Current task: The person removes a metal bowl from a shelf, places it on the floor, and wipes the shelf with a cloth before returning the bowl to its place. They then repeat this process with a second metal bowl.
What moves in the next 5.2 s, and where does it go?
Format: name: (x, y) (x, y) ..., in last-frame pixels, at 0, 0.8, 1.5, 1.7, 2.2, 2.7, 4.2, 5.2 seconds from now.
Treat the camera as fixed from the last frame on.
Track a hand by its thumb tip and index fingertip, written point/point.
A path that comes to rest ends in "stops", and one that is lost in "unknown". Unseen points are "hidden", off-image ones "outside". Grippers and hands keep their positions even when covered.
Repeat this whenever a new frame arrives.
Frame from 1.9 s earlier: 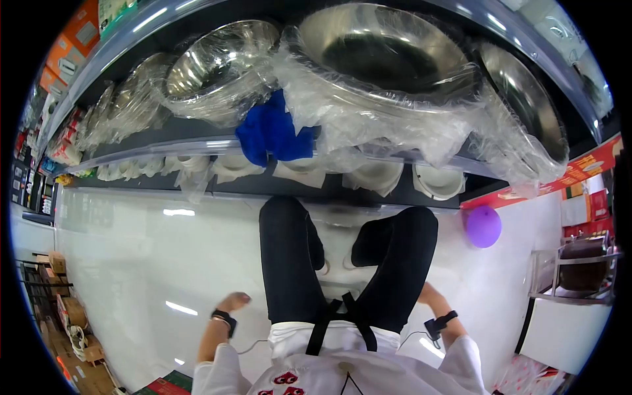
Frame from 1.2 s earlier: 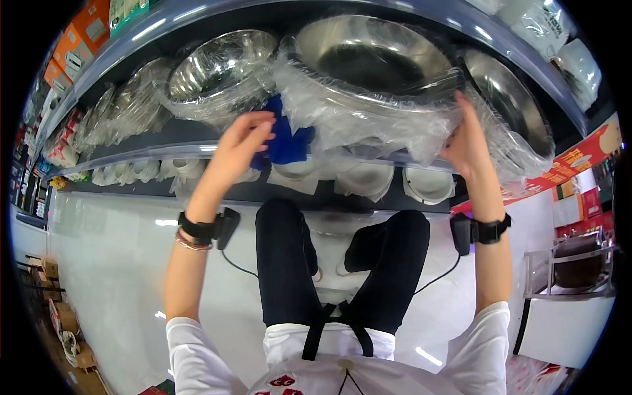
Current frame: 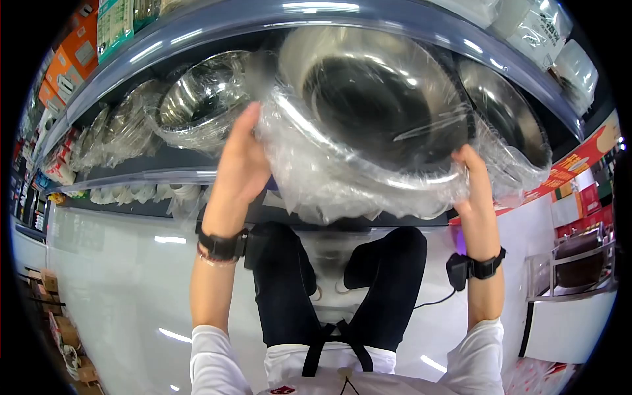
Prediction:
plastic-wrapped steel bowl: (367, 111) (351, 265) (332, 266) (326, 264) (321, 271) (326, 274) (332, 273) (332, 273)
blue cloth: (270, 150) (270, 150) (270, 150) (270, 150) (270, 150) (270, 150) (277, 157) (336, 145)
left hand: (250, 102)/(279, 95) (207, 260)/(238, 249) (283, 280)/(288, 279) (281, 271)/(282, 273) (280, 276)/(280, 277) (287, 281)/(288, 281) (261, 170)/(258, 149) (262, 123)/(281, 98)
right hand: (454, 151)/(459, 153) (465, 299)/(464, 253) (385, 252)/(380, 232) (370, 250)/(369, 239) (362, 264)/(360, 253) (364, 268)/(362, 257) (352, 254)/(344, 231) (424, 115)/(426, 101)

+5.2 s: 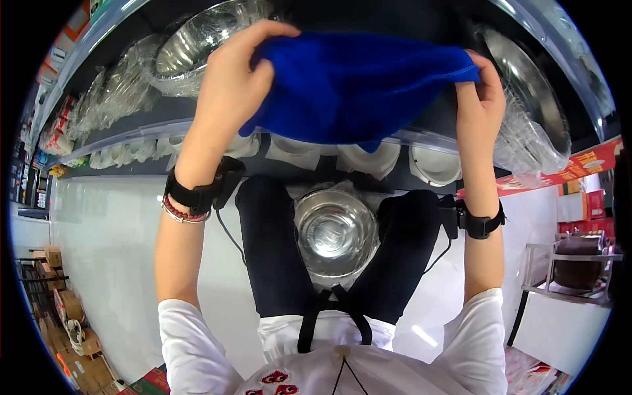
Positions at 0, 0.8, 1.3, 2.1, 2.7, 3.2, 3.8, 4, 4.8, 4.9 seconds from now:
blue cloth: (351, 87) (372, 123) (388, 96) (305, 92) (297, 94) (401, 107) (404, 104) (400, 101) (382, 100) (392, 100)
left hand: (265, 58)/(289, 31) (328, 119)/(341, 102) (358, 77)/(363, 59) (282, 92)/(288, 81) (274, 107)/(269, 95) (379, 117)/(375, 107) (383, 118)/(381, 109) (385, 117)/(382, 108) (371, 122)/(378, 108) (373, 122)/(380, 107)
right hand: (453, 67)/(456, 52) (385, 100)/(408, 90) (400, 59)/(421, 53) (296, 59)/(293, 45) (298, 92)/(315, 77) (416, 111)/(437, 109) (406, 78)/(422, 60) (405, 71)/(406, 46) (374, 65)/(382, 62) (402, 63)/(413, 67)

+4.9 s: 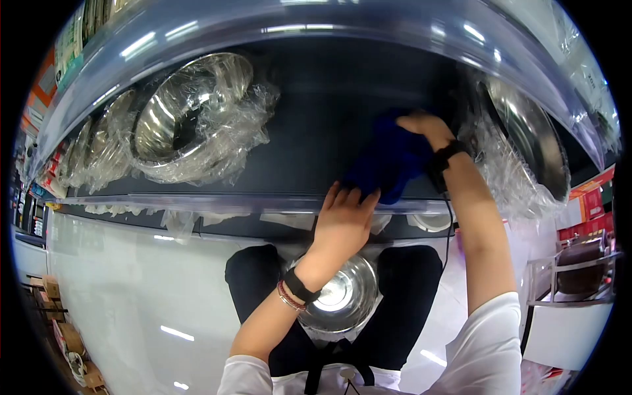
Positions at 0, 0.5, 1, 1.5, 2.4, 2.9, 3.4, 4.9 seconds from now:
blue cloth: (387, 158) (391, 156) (353, 178) (355, 163) (328, 109) (377, 79) (362, 127) (153, 182)
left hand: (370, 205)/(377, 188) (374, 205)/(378, 186) (333, 205)/(333, 191) (330, 183)/(321, 161) (322, 144)/(315, 109) (346, 138)/(341, 96) (329, 169)/(322, 135) (180, 210)/(161, 192)
right hand: (397, 121)/(408, 121) (386, 118)/(381, 94) (349, 169)/(322, 146) (352, 139)/(350, 113) (329, 87)/(314, 82) (418, 34)/(428, 18) (398, 112)/(406, 87) (357, 334)/(349, 321)

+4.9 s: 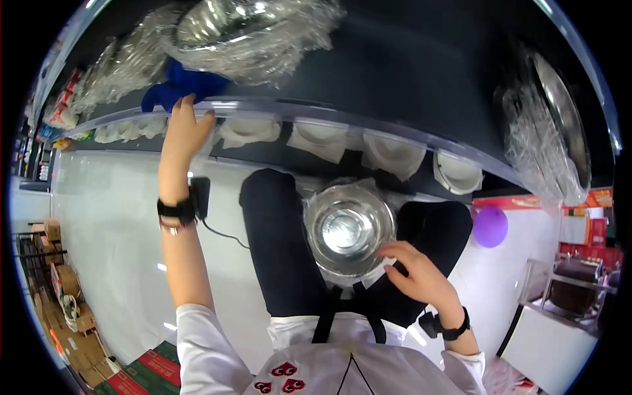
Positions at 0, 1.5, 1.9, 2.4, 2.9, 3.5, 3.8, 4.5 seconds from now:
plastic-wrapped steel bowl: (349, 230) (347, 229) (348, 232) (353, 230) (373, 257) (429, 113) (424, 77) (409, 83)
left hand: (213, 110)/(193, 91) (315, 211)/(294, 208) (314, 213)/(296, 214) (316, 206)/(294, 198) (305, 240)/(285, 217) (311, 80)/(313, 59) (335, 45)/(336, 29) (327, 84)/(327, 75)
right hand: (389, 267)/(383, 251) (387, 224)/(401, 221) (388, 216)/(397, 219) (399, 220)/(404, 225) (447, 238)/(446, 242) (537, 143)/(531, 119) (512, 104)/(519, 83) (505, 139)/(514, 124)

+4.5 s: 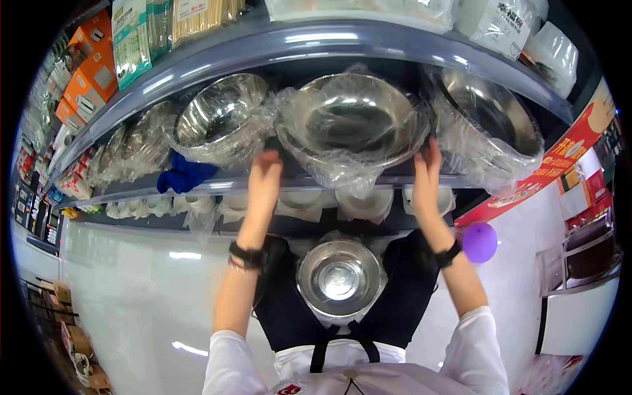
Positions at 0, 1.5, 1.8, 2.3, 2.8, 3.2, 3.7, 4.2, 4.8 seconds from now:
plastic-wrapped steel bowl: (340, 278) (339, 279) (339, 280) (340, 279) (342, 268) (340, 256) (328, 282) (256, 283) (346, 137)
left hand: (277, 161)/(277, 155) (308, 270)/(297, 266) (308, 268)/(299, 266) (309, 262)/(298, 268) (307, 245)/(296, 257) (299, 230)/(287, 241) (242, 240)/(244, 238) (144, 238)/(166, 228) (202, 126)/(228, 112)
right hand: (418, 154)/(427, 139) (371, 261)/(386, 257) (369, 261)/(386, 260) (371, 258)/(387, 258) (373, 242)/(382, 242) (375, 223)/(391, 237) (391, 231)/(393, 234) (356, 192)/(344, 168) (448, 97)/(438, 94)

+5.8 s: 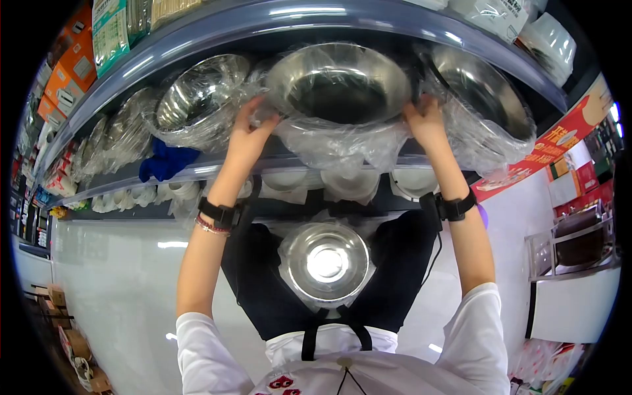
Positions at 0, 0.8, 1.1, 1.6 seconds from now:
left hand: (274, 113)/(262, 95) (304, 117)/(280, 96) (293, 113)/(277, 96) (272, 148)/(265, 143)
right hand: (414, 99)/(420, 95) (406, 109)/(405, 105) (402, 110)/(401, 105) (389, 151)/(396, 141)

